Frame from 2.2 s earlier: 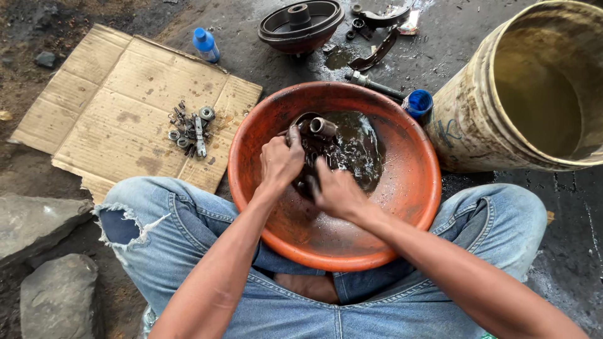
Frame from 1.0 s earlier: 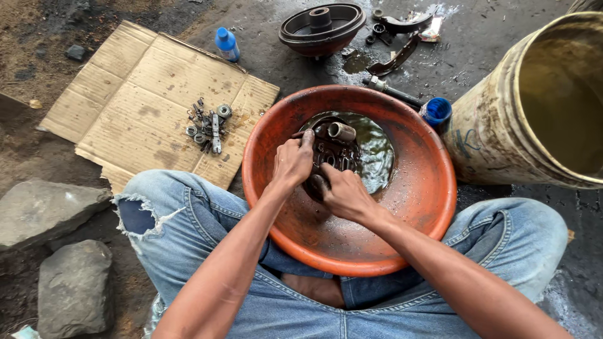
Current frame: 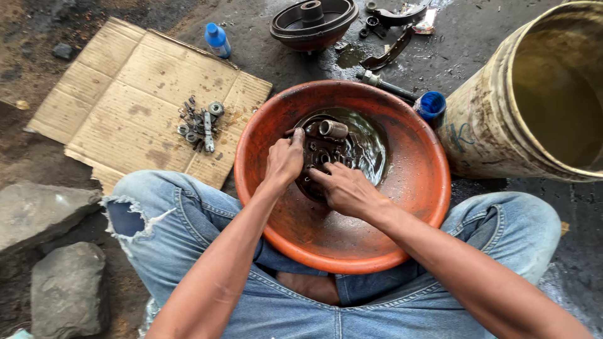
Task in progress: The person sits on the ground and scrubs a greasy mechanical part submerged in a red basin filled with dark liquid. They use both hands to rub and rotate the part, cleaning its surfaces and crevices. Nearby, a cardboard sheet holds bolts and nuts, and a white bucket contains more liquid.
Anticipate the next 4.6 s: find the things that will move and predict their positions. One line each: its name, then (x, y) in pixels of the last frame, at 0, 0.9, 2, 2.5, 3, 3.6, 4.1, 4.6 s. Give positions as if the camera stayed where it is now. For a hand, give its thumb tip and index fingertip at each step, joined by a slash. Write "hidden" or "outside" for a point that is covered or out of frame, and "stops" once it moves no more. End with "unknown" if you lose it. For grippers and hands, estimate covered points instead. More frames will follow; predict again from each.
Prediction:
small dark scrubbing rag: hidden hidden hidden hidden hidden hidden (358, 156) (316, 155)
right hand: (325, 186)/(310, 168) (330, 183)/(309, 165) (341, 168)/(322, 161) (321, 187)/(325, 179) (333, 185)/(325, 167) (345, 176)/(330, 168) (380, 165)/(372, 146) (318, 159)/(322, 142)

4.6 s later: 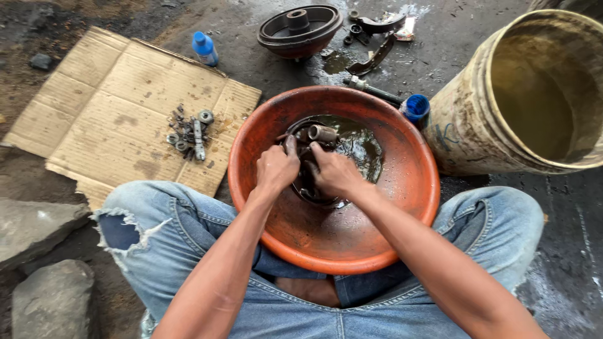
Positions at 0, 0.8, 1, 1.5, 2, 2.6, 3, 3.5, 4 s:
round greasy brake backing plate: (312, 165) (316, 163) (318, 163) (315, 163) (315, 164) (319, 161) (316, 160) (318, 158) (308, 183)
small dark scrubbing rag: (309, 158) (324, 172) (321, 175) (320, 151) (340, 155) (363, 160) (350, 163) (325, 138) (354, 178)
left hand: (293, 135)/(286, 154) (295, 137)/(288, 156) (296, 136)/(288, 155) (299, 140)/(292, 155) (299, 144)/(292, 156) (314, 155)/(305, 150) (305, 161)/(302, 156) (313, 163)/(310, 159) (296, 165)/(294, 165)
right hand: (311, 162)/(314, 145) (331, 175)/(330, 168) (330, 182)/(323, 169) (327, 151)/(332, 149) (333, 152)/(334, 160) (369, 160)/(379, 150) (354, 162)/(361, 158) (327, 140)/(329, 126) (363, 173)/(365, 154)

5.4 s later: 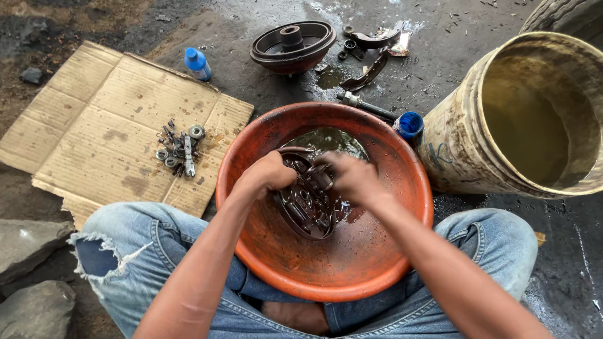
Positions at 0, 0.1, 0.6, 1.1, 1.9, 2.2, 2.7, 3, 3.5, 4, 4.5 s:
round greasy brake backing plate: (304, 194) (305, 197) (302, 199) (319, 188) (310, 180) (299, 181) (294, 185) (301, 184) (308, 185) stops
small dark scrubbing rag: (323, 175) (324, 175) (344, 171) (363, 154) (338, 148) (350, 154) (357, 164) (341, 180) (338, 163) (334, 162) (333, 165)
left hand: (294, 177)/(283, 174) (292, 179)/(281, 172) (283, 182)/(275, 158) (289, 173)/(303, 155) (305, 163)/(308, 142) (297, 173)/(304, 142) (315, 183)/(296, 139) (322, 181)/(299, 138) (329, 187)/(305, 138) stops
right hand: (323, 176)/(317, 161) (325, 180)/(318, 170) (362, 167)/(340, 155) (367, 159)/(361, 150) (331, 157)/(330, 152) (348, 151)/(349, 142) (365, 170)/(358, 152) (341, 175)/(345, 167) (346, 160)/(334, 148) (350, 162)/(334, 149) (344, 159)/(333, 149)

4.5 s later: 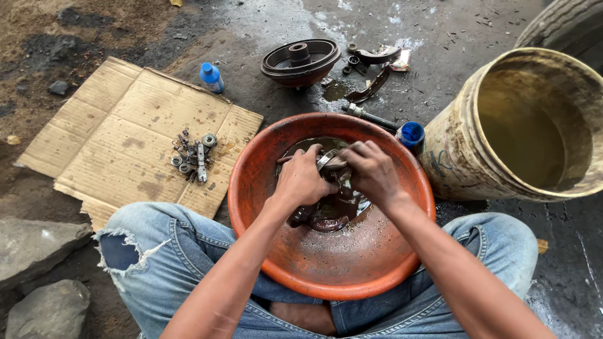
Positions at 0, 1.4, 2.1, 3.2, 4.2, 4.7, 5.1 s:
small dark scrubbing rag: (340, 169) (350, 192) hidden hidden (354, 189) (332, 172) (331, 171)
left hand: (336, 191)/(317, 145) (332, 192)/(313, 147) (329, 189)/(307, 148) stops
right hand: (350, 163)/(340, 153) (353, 180)/(352, 161) (330, 162)/(341, 155) (335, 151)/(345, 149) (365, 193)/(357, 176) (347, 165)/(328, 151) (343, 161)/(327, 152)

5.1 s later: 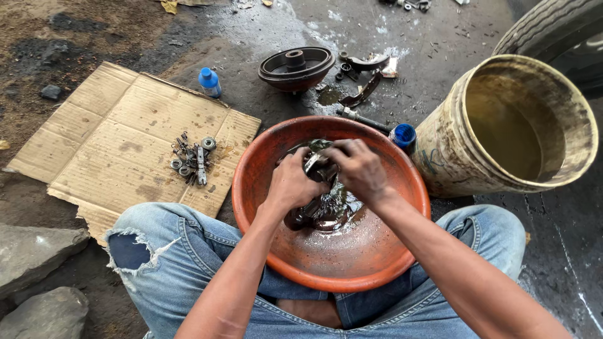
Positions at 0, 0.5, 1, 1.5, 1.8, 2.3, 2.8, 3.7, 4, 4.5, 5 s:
round greasy brake backing plate: (313, 191) (314, 191) (313, 191) (313, 190) (309, 189) (308, 192) (309, 192) (317, 211) (321, 213) stops
small dark scrubbing rag: (329, 168) (328, 168) (327, 170) (351, 187) (345, 189) (325, 164) (335, 163) (350, 166) (317, 183) hidden hidden
left hand: (326, 187)/(307, 149) (328, 186)/(307, 149) (325, 186)/(303, 150) (316, 190)/(308, 152) (324, 187)/(305, 154) (318, 187)/(301, 155) (316, 186)/(298, 153) (307, 196)/(309, 179) (309, 196)/(319, 179) (317, 196)/(325, 175) (321, 199)/(333, 174)
right hand: (339, 158)/(325, 150) (342, 163)/(326, 154) (331, 162)/(322, 159) (353, 175)/(351, 172) (356, 187)/(343, 176) (336, 162)/(320, 150) (342, 164)/(329, 152) (341, 159)/(344, 161) (322, 184)/(319, 171) (324, 182)/(320, 171) (323, 187)/(319, 177)

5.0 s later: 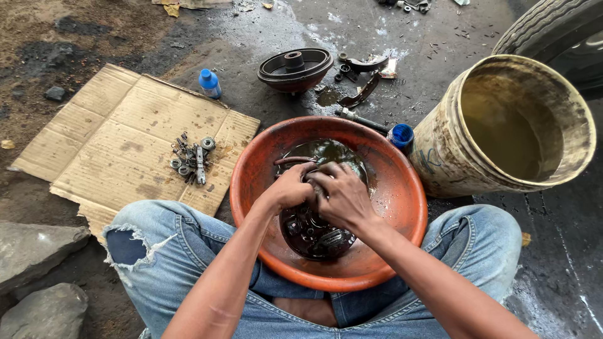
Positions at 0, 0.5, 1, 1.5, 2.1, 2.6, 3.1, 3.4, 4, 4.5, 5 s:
left hand: (315, 197)/(327, 173) (309, 211)/(325, 180) (307, 214)/(323, 179) (308, 215)/(326, 177) (309, 215)/(321, 177) (299, 209)/(310, 175) (293, 203)/(315, 175) (295, 205)/(316, 170) (298, 209)/(313, 168) (295, 210)/(317, 171) (304, 163)/(323, 180)
right hand: (316, 185)/(312, 176) (312, 194)/(329, 182) (307, 201)/(304, 180) (309, 198)/(319, 179) (315, 201)/(337, 184) (329, 166)/(338, 165) (304, 194)/(295, 183) (308, 199)/(296, 180) (327, 213)/(302, 205) (322, 206)/(297, 196) (314, 201)/(312, 176)

